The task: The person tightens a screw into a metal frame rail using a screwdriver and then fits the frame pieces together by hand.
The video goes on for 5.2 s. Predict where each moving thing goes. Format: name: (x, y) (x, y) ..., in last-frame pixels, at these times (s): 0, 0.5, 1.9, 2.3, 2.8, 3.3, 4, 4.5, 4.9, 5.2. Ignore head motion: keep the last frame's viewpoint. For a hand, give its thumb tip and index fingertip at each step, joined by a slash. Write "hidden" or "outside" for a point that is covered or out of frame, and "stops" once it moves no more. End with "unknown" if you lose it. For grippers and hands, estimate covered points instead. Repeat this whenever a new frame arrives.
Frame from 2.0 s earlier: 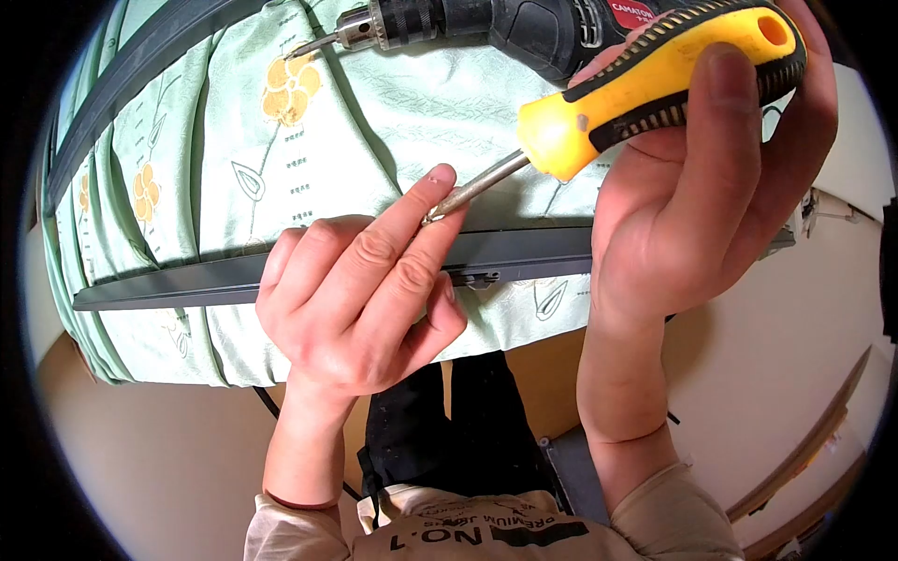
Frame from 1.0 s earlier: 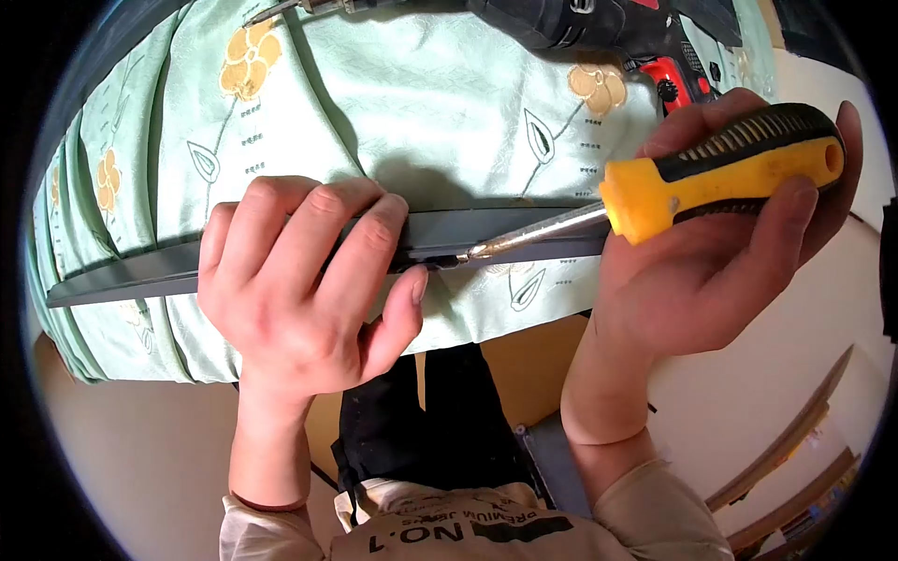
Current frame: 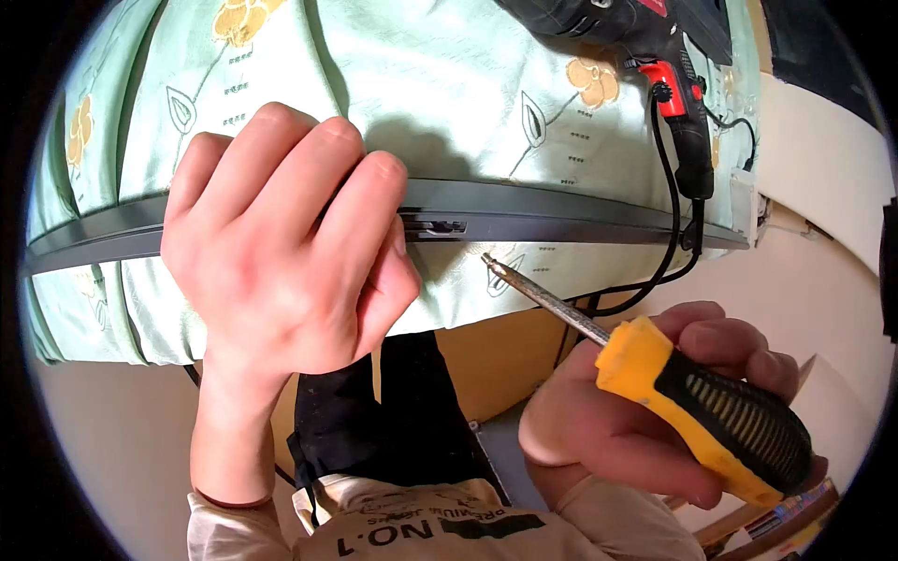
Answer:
yellow and black screwdriver: (652, 372) (638, 363) (599, 352) (600, 339) (595, 349) (586, 354) (543, 345) (471, 360) (425, 368) (391, 391)
left hand: (377, 229)/(369, 170) (372, 225)/(364, 167) (370, 218)/(358, 173) (370, 222)/(357, 182) (370, 224)/(354, 184) (372, 224)/(357, 181) (365, 219)/(350, 179) (376, 225)/(355, 195) stops
right hand: (714, 508)/(780, 372) (697, 502)/(771, 377) (667, 507)/(782, 397) (662, 505)/(792, 400) (648, 503)/(799, 408) (641, 510)/(811, 429) (607, 534)/(827, 483) unknown

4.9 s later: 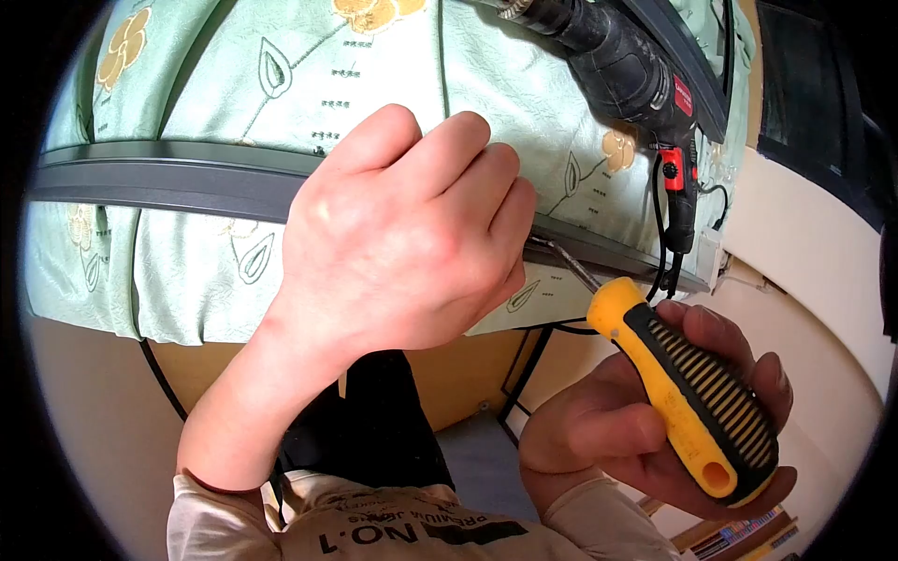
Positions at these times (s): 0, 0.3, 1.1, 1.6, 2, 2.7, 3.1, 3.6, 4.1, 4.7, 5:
yellow and black screwdriver: (636, 331) (635, 339) (645, 329) (662, 320) (663, 320) (642, 345) (699, 355) (579, 171) (541, 112) stops
dark grey metal rail with retractable screen: (540, 238) (539, 238) (539, 244) (537, 244) (539, 248) (533, 241) (541, 238) (527, 239) (490, 258) (515, 279) (570, 272)
left hand: (470, 237)/(474, 215) (470, 238)/(473, 215) (476, 228)/(477, 210) (482, 215)/(476, 199) (501, 225)/(481, 220) (490, 229)/(474, 223) (484, 225)/(476, 219) (472, 246)/(485, 201) (403, 265)/(395, 211) (435, 286)/(430, 228) (531, 315)/(547, 266)
right hand: (665, 433)/(803, 444) (655, 428)/(804, 454) (687, 382)/(830, 377) (649, 407)/(774, 348) (645, 403)/(811, 326) (588, 417)/(741, 373) (692, 455)/(789, 395) (639, 229)/(675, 193) (479, 445)/(485, 430) (554, 312)/(569, 313) (565, 307)/(569, 291)

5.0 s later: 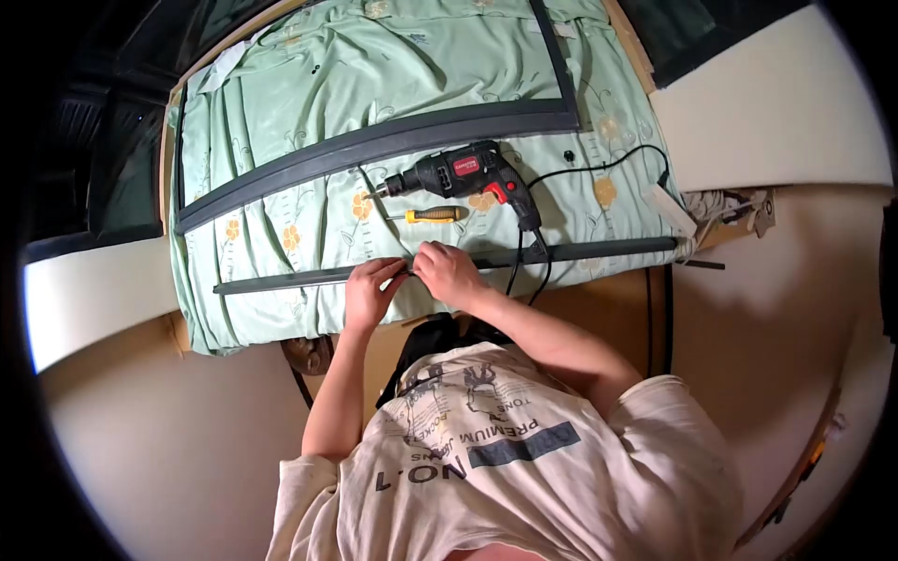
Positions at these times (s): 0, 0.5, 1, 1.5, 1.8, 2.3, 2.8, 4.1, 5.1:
yellow and black screwdriver: (424, 216) (424, 216) (424, 216) (424, 216) (424, 216) (424, 216) (424, 216) (496, 231) (626, 110)
black and red corded drill: (462, 171) (462, 171) (462, 171) (467, 175) (534, 156) outside (436, 6) stops
dark grey metal rail with retractable screen: (417, 264) (420, 268) (415, 271) (435, 270) (439, 268) (411, 269) (407, 268) (403, 256) (414, 272)
left hand: (405, 278)/(403, 264) (412, 281)/(405, 260) (401, 287)/(395, 264) (394, 289)/(395, 265) (395, 285)/(396, 260) (392, 273)/(395, 256) (393, 279)/(394, 251) (379, 277)/(364, 239) (359, 306)/(359, 283)
right hand: (421, 274)/(422, 269) (417, 274)/(422, 265) (463, 272)/(462, 252) (499, 215)/(508, 207) (583, 211)/(585, 200) (485, 18)/(490, 16) (475, 31)/(488, 13) (498, 252)/(511, 234) (605, 118)/(601, 113)

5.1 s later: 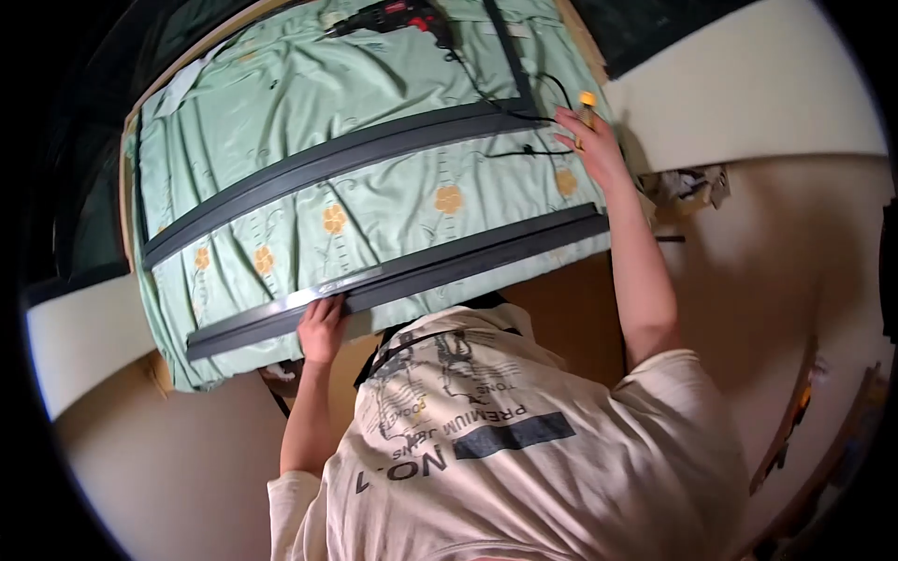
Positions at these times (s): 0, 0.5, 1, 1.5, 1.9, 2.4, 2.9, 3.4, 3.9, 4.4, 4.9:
yellow and black screwdriver: (586, 107) (588, 217) (578, 222) (538, 209) (490, 184) (498, 188) stops
dark grey metal rail with retractable screen: (393, 279) (377, 285) (370, 292) (381, 287) (329, 309) (326, 305) (322, 304) (326, 314) (335, 328) (344, 345) (338, 359)
left hand: (344, 320)/(341, 297) (297, 334)/(292, 311) (299, 335)/(291, 311) (355, 320)/(346, 296) (342, 340)/(312, 332) (298, 317)/(304, 319) (298, 321)/(301, 316) (302, 327)/(305, 327) (321, 337)/(318, 332) (334, 370)/(334, 367) (319, 373)/(325, 373)
right hand: (567, 116)/(563, 111) (568, 230)/(572, 229) (560, 237)/(564, 226) (538, 222)/(548, 211) (474, 225)/(471, 200) (403, 300)/(378, 273) (363, 303)/(342, 286) (382, 314)/(385, 300) (388, 330)/(396, 312) (394, 305)/(399, 291) (398, 344)/(391, 331)

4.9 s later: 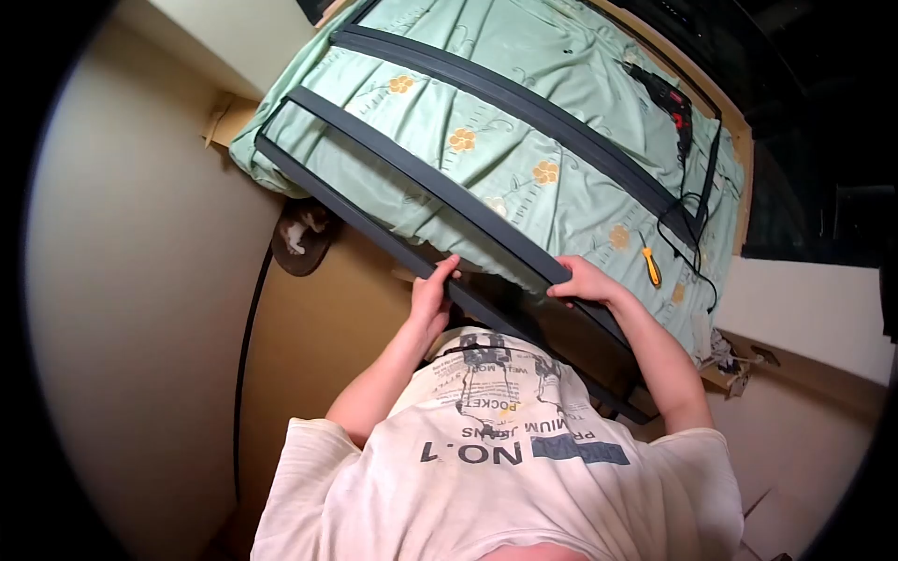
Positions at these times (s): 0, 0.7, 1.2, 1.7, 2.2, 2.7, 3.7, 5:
dark grey metal rail with retractable screen: (481, 262) (490, 270) (500, 255) (509, 284) (512, 284) (507, 251) (503, 222) (521, 233)
left hand: (455, 257)/(452, 263) (456, 274)/(459, 264) (430, 224)/(476, 225) (473, 231)/(479, 244) (509, 263)/(495, 225) (501, 242)/(490, 203) (483, 203)/(495, 193) (480, 206)/(483, 211)
right hand: (549, 294)/(544, 281) (550, 295)/(550, 283) (563, 331)/(568, 298) (566, 341)/(569, 321) (576, 264)/(574, 256) (565, 243)/(567, 265) (535, 241)/(547, 245) (542, 242)/(551, 247)

